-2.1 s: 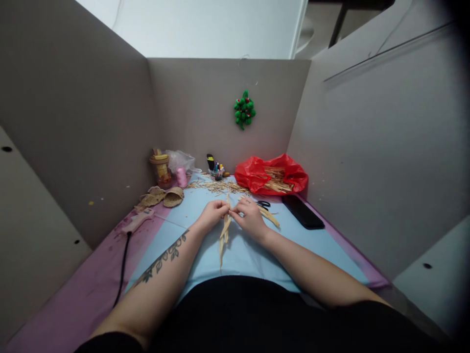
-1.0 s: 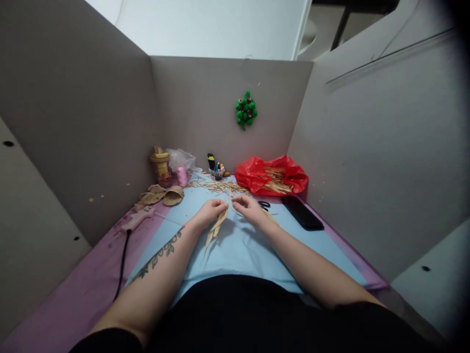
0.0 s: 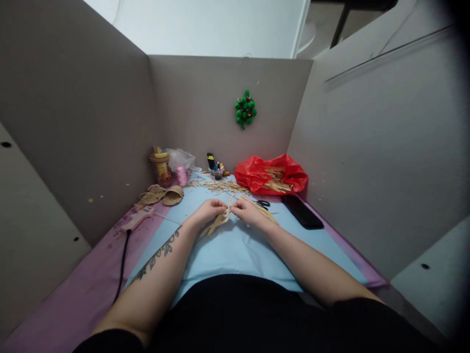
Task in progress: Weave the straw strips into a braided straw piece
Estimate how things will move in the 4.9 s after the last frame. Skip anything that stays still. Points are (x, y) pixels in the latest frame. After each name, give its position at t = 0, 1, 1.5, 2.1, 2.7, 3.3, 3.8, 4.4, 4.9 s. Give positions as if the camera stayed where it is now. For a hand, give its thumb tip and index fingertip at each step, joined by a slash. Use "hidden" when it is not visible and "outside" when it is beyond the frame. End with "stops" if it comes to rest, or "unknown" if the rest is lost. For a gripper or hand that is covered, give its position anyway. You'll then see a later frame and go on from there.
left hand: (228, 211)/(227, 211) (230, 209)/(228, 208) (231, 211)/(226, 210) (232, 214)/(228, 210) (218, 197)/(216, 193) (230, 212)/(229, 216) (232, 207)/(228, 211) stops

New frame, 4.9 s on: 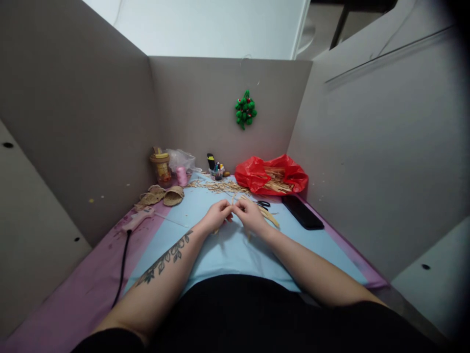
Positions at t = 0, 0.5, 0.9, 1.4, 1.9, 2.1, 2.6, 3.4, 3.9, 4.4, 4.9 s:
left hand: (234, 209)/(231, 213) (232, 206)/(226, 212) (230, 203)/(229, 211) (232, 208)/(230, 213) (230, 209)/(229, 213) (231, 207)/(231, 210) (237, 217)/(239, 219) (235, 212)/(231, 216) (235, 209)/(231, 213) (231, 210)/(227, 215) (228, 212)/(226, 213)
right hand: (233, 207)/(236, 214) (227, 216)/(227, 212) (245, 198)/(247, 202) (228, 209)/(230, 210) (233, 208)/(236, 211) (235, 207)/(237, 209) (236, 208)/(239, 210) (232, 209)/(235, 211) (231, 209)/(233, 211) (233, 211)/(238, 215) (228, 218)/(230, 221)

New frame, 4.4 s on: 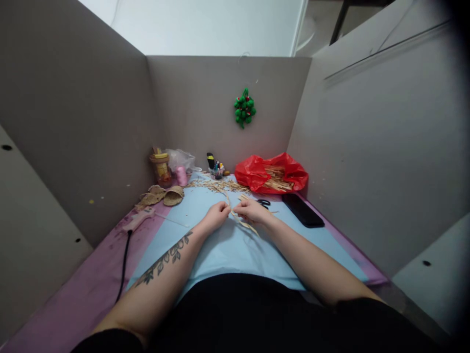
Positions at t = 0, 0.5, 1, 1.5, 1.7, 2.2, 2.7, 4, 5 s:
left hand: (231, 209)/(228, 214) (228, 211)/(226, 212) (223, 203)/(221, 206) (232, 208)/(230, 212) (230, 209)/(230, 212) (230, 207)/(230, 212) (223, 208)/(222, 212) (237, 209)/(233, 201) (233, 205)/(233, 207)
right hand: (233, 210)/(239, 214) (228, 217)/(230, 220) (222, 227)/(219, 225) (228, 208)/(231, 212) (228, 210)/(234, 213) (230, 209)/(235, 211) (239, 203)/(241, 206) (235, 205)/(239, 209) (232, 205)/(237, 208)

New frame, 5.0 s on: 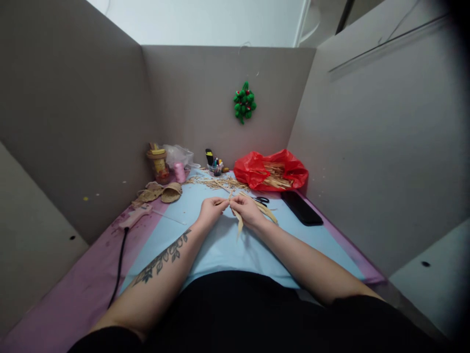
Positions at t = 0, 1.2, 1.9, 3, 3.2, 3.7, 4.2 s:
wide straw husk strip: (265, 211) (254, 203) (246, 216) (246, 218) (245, 227) (240, 227) (240, 230)
left hand: (231, 203)/(230, 204) (224, 198)/(225, 200) (226, 196)/(224, 196) (223, 197)/(221, 198) (229, 201)/(228, 201) (231, 203)/(230, 204) (233, 206)/(234, 205)
right hand: (230, 203)/(234, 205) (253, 197)/(252, 199) (241, 202)/(241, 204) (234, 206)/(240, 210) (230, 210)/(235, 212) (238, 201)/(242, 201) (235, 202)/(237, 200)

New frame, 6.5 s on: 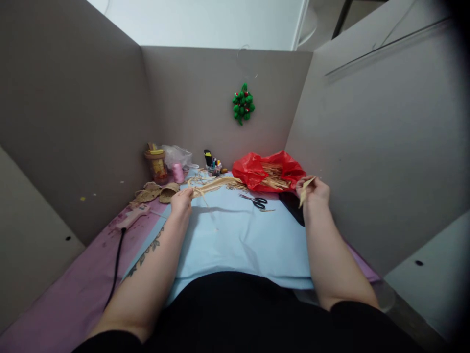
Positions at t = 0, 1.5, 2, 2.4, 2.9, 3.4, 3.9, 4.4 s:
braided straw piece: (195, 192) (232, 208) (230, 206) (231, 207) (231, 206) (230, 207) stops
wide straw husk strip: (305, 188) (276, 213) stops
left hand: (197, 188)/(194, 188) (235, 207)/(234, 208) (231, 204)/(228, 204) (232, 205)/(232, 206) (230, 204)/(229, 205) (231, 205)/(231, 207) (231, 205)/(229, 208) (227, 204)/(226, 207)
right hand: (312, 173)/(312, 179) (234, 206)/(234, 205) (232, 207)/(229, 208) (232, 205)/(231, 209) (233, 204)/(235, 205) (229, 206)/(231, 208) (230, 207)/(230, 210) (229, 208)/(230, 204)

